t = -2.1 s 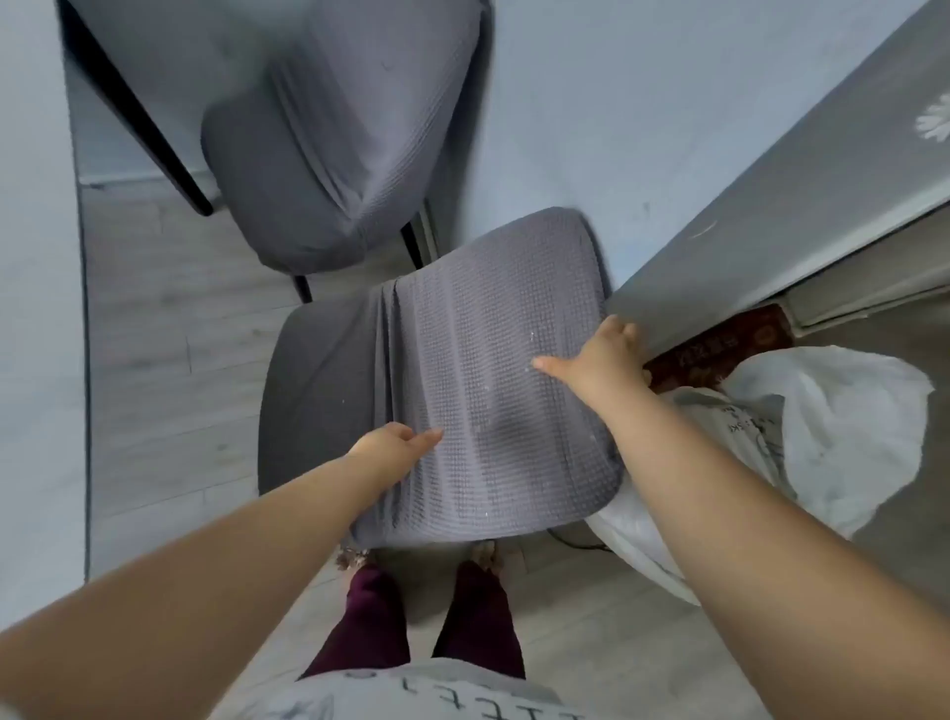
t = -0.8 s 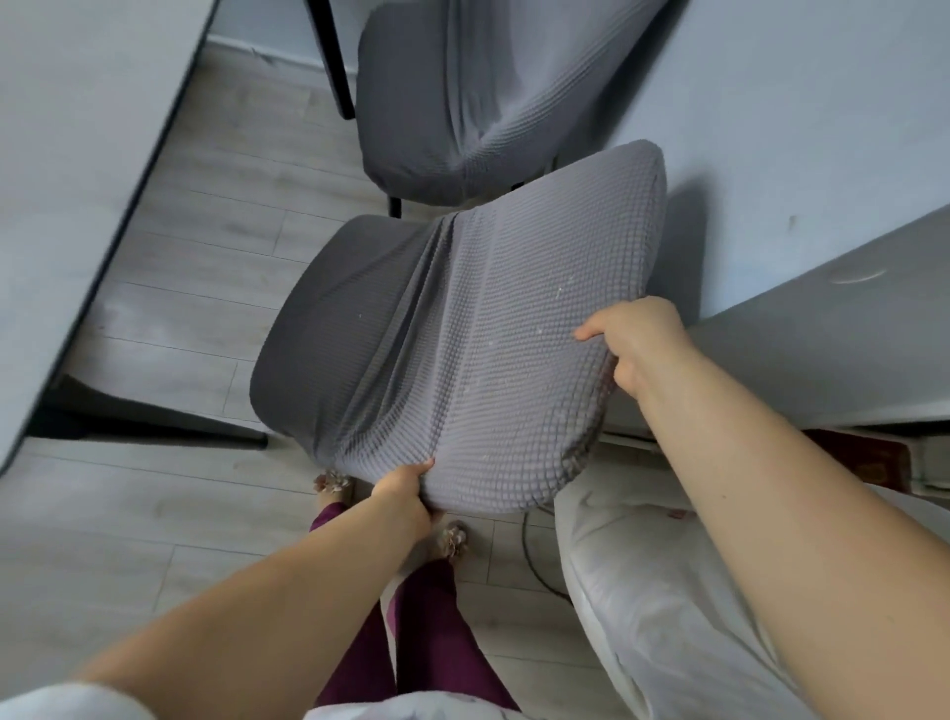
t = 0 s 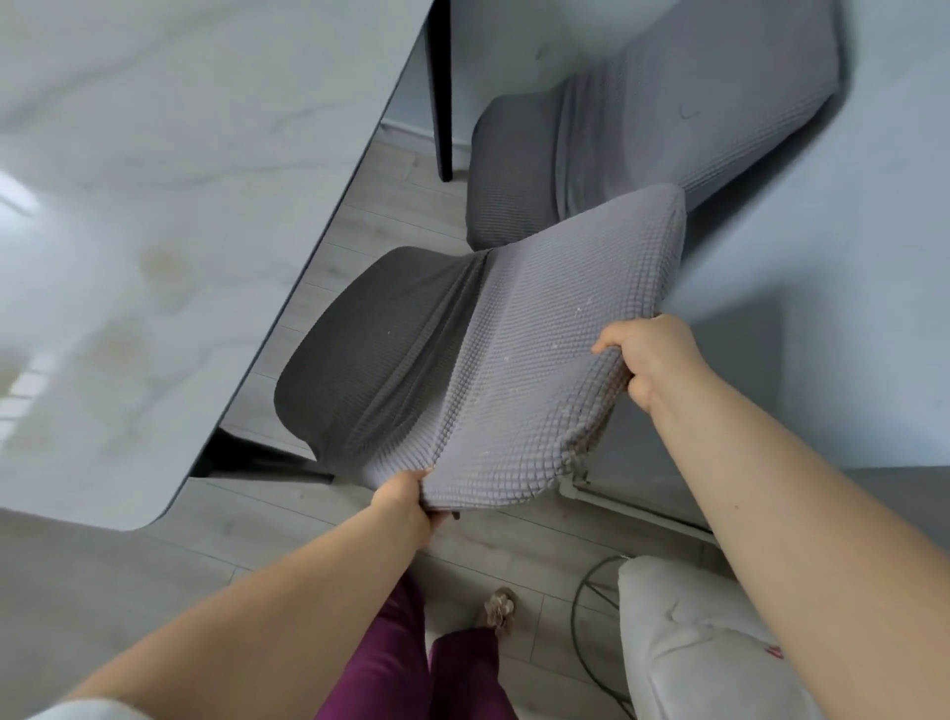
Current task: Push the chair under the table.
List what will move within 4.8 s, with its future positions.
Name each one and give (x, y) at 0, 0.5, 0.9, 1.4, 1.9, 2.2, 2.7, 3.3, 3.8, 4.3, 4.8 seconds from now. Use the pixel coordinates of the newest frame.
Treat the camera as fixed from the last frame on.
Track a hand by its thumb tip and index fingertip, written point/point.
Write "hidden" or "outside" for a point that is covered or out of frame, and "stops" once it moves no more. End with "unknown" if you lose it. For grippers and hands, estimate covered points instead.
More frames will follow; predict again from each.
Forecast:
gray covered chair: (497, 356) (445, 321) (419, 309) (408, 296) (398, 300) (388, 300) (378, 241) stops
left hand: (433, 480)/(448, 479) (370, 434)/(383, 429) (335, 422)/(339, 420) (280, 409)/(291, 407) (253, 397)/(265, 401) (258, 440)/(288, 432) (416, 310)/(431, 334) (517, 108)/(530, 131) (574, 48)/(582, 70) (643, 81)/(634, 102) (664, 161)/(655, 199)
right hand: (590, 353)/(601, 334) (497, 300)/(506, 280) (431, 284)/(433, 261) (374, 275)/(378, 251) (352, 275)/(364, 260) (336, 253)/(368, 256) (453, 214)/(509, 217) (648, 55)/(681, 72) outside/(715, 2) outside (766, 5)/(797, 6)

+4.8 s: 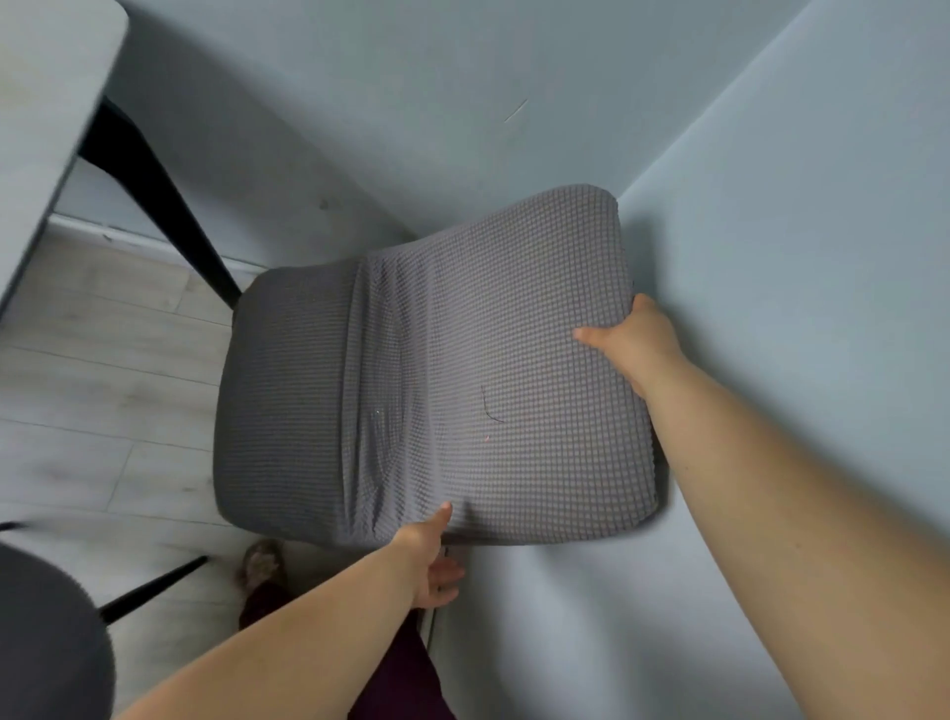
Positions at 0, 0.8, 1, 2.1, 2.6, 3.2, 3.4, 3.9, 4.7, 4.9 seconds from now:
gray covered chair: (445, 379) (442, 388) (422, 384) (252, 369) (193, 351) (155, 328) (134, 330) (101, 335) (44, 312) (64, 303)
left hand: (456, 504)/(451, 541) (470, 512)/(457, 519) (441, 518)/(431, 524) (191, 539)/(209, 529) (76, 530)/(98, 518) (29, 513)/(55, 515) outside/(39, 505) outside/(17, 515) (83, 428)/(32, 399) (114, 411)/(54, 391)
right hand: (570, 326)/(610, 309) (568, 347)/(590, 327) (558, 354)/(567, 330) (333, 312)/(340, 290) (219, 302)/(221, 283) (132, 287)/(141, 277) (121, 298)/(115, 287) (83, 261)/(184, 251) (160, 312)/(92, 280) (155, 222)/(116, 251)

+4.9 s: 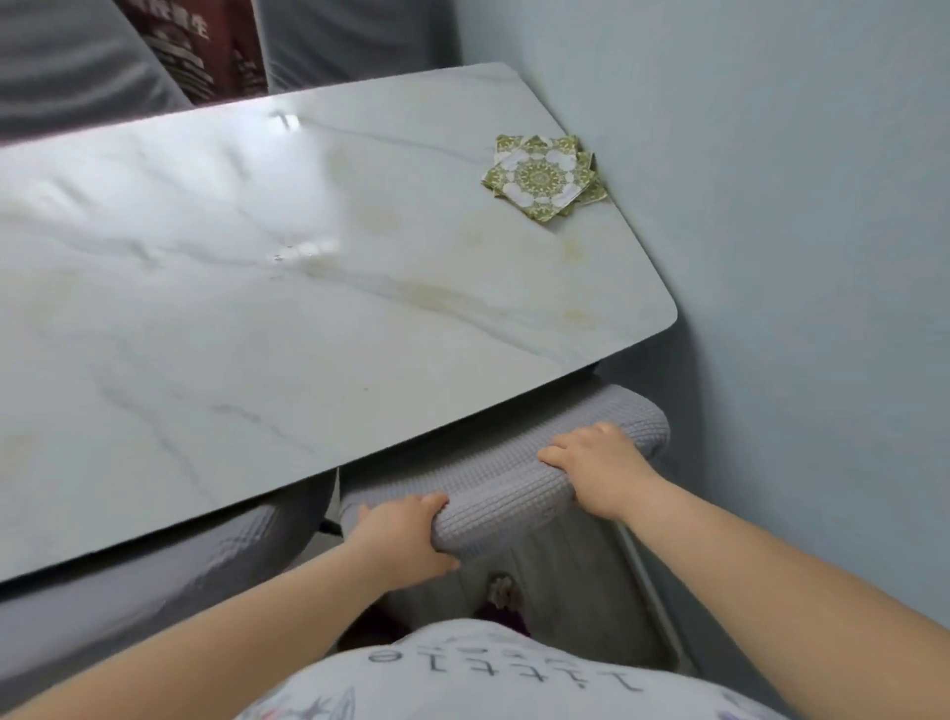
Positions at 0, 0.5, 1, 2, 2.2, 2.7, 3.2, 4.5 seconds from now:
gray covered chair: (148, 586) (148, 586) (148, 586) outside outside outside stops
gray covered chair: (502, 472) (504, 465) (484, 460) (460, 480) (451, 487) (435, 495) stops
left hand: (462, 559)/(452, 500) (461, 511)/(446, 468) (448, 512)/(425, 438) (98, 650)/(160, 614) (93, 652)/(156, 611) (115, 626)/(121, 540) outside outside
right hand: (579, 472)/(545, 460) (572, 453)/(553, 456) (527, 470)/(503, 433) (447, 484)/(431, 499) (447, 498)/(432, 512) (245, 564)/(235, 472) outside outside

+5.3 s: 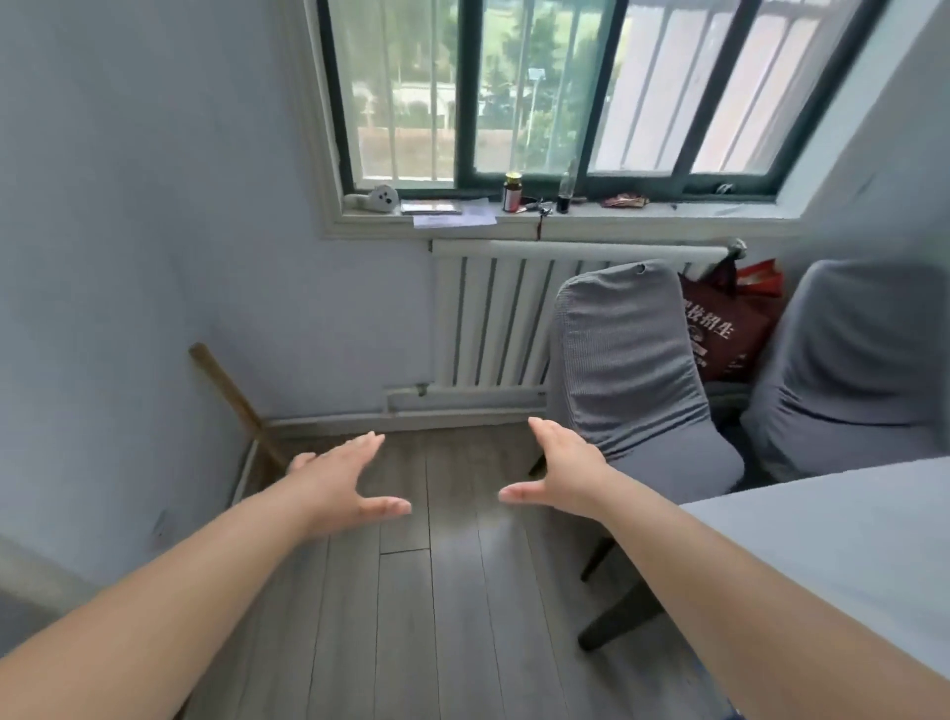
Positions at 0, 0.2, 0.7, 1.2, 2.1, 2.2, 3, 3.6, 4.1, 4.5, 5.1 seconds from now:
gray covered chair with a hole: (635, 386) (635, 386) (635, 386) (635, 386) (627, 360) (630, 358) (661, 384) (694, 415) (714, 420) (733, 435) (771, 454)
left hand: (411, 501)/(386, 427) (454, 398)/(444, 349) (556, 273)/(552, 254) (602, 238)/(592, 243) (614, 282)/(624, 279) (611, 281)/(628, 277) (668, 297)/(657, 306) (710, 324)/(705, 327) (730, 331)/(735, 337) (765, 347)/(783, 354) (822, 374)/(842, 386)
right hand: (496, 490)/(529, 411) (512, 412)/(554, 359) (592, 300)/(632, 282) (596, 270)/(628, 275) (562, 288)/(601, 293) (564, 289)/(601, 294) (620, 327)/(628, 330) (669, 373)/(671, 369) (680, 375)/(690, 373) (693, 379)/(716, 387) (729, 400)/(762, 409)

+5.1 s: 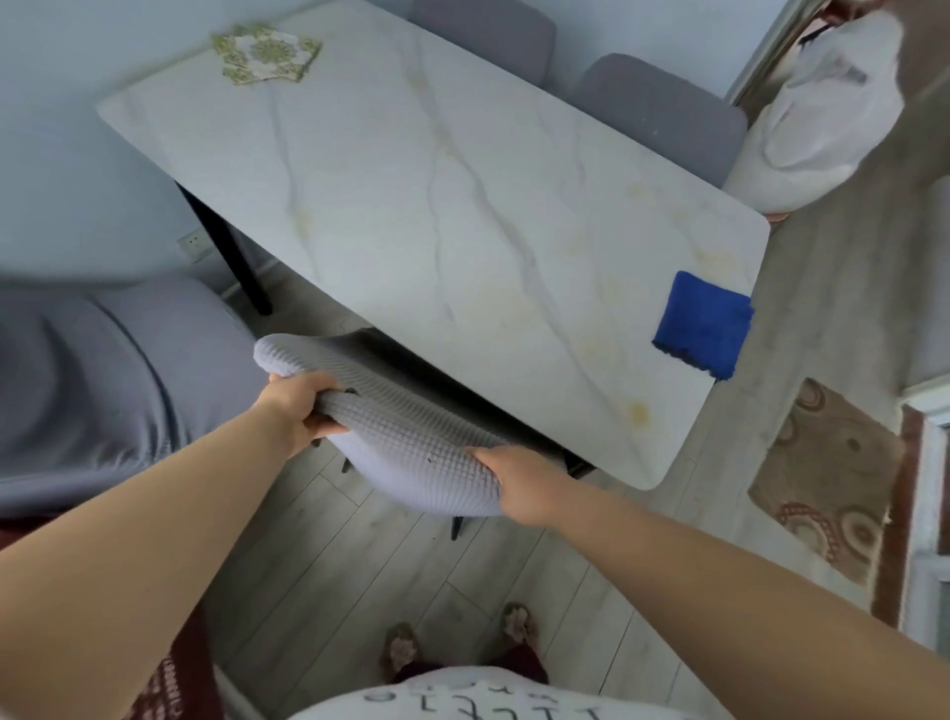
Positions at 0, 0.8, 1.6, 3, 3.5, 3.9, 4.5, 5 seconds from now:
gray covered chair with a hole: (416, 423) (419, 416) (124, 273) stops
gray covered chair: (104, 386) (104, 386) (104, 386) (104, 386) outside (4, 364) (71, 337) (99, 349)
left hand: (342, 395)/(312, 371) (365, 399)/(346, 383) (270, 412)/(280, 397) outside outside outside outside outside
right hand: (492, 490)/(457, 448) (505, 485)/(468, 445) (385, 454)/(376, 371) outside outside outside (43, 390)/(18, 375) (118, 412)/(86, 385)

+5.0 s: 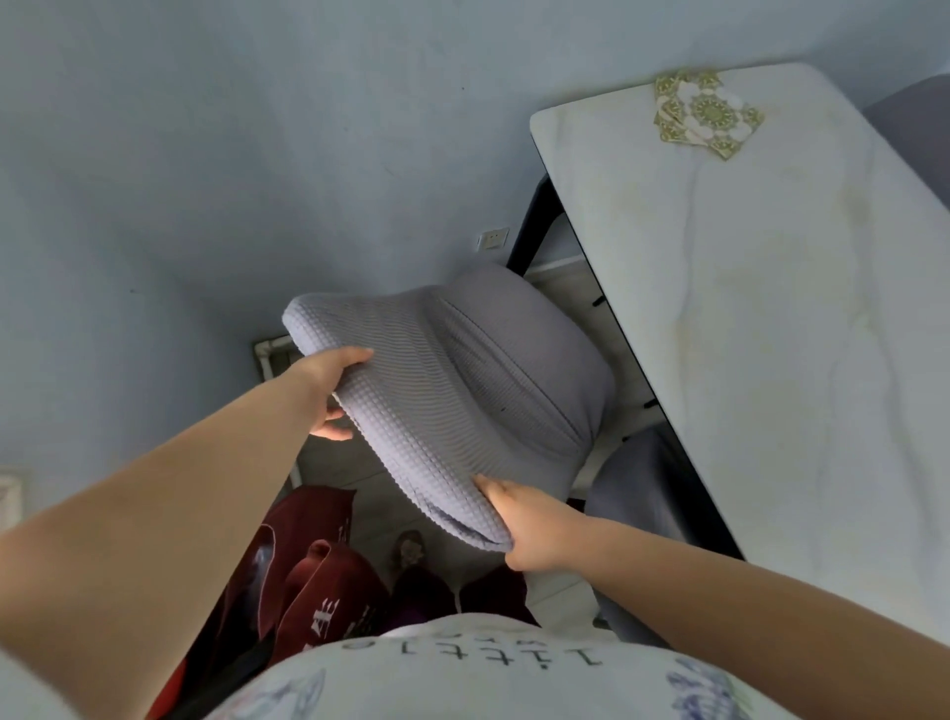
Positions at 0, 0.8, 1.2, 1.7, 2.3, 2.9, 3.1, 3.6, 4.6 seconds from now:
gray covered chair with a hole: (646, 497) (646, 497) (646, 497) (646, 497) (646, 497) (646, 497) (646, 497) outside outside
gray covered chair: (453, 393) (483, 388) (496, 367) (513, 318) (550, 289) (566, 303) (577, 319) (577, 319) (581, 329)
left hand: (381, 355)/(354, 371) (399, 348)/(387, 315) (426, 325)/(409, 285) (469, 263)/(455, 241) (537, 251)/(517, 223) (553, 260)/(497, 217) (578, 303)/(590, 248) (686, 614)/(732, 557) (659, 538)/(736, 496)
right hand: (502, 543)/(471, 479) (482, 537)/(478, 450) (496, 495)/(487, 435) (532, 415)/(525, 382) (600, 394)/(584, 360) (624, 431)/(638, 376) (656, 474)/(679, 423) outside/(741, 631) (741, 693)/(756, 671)

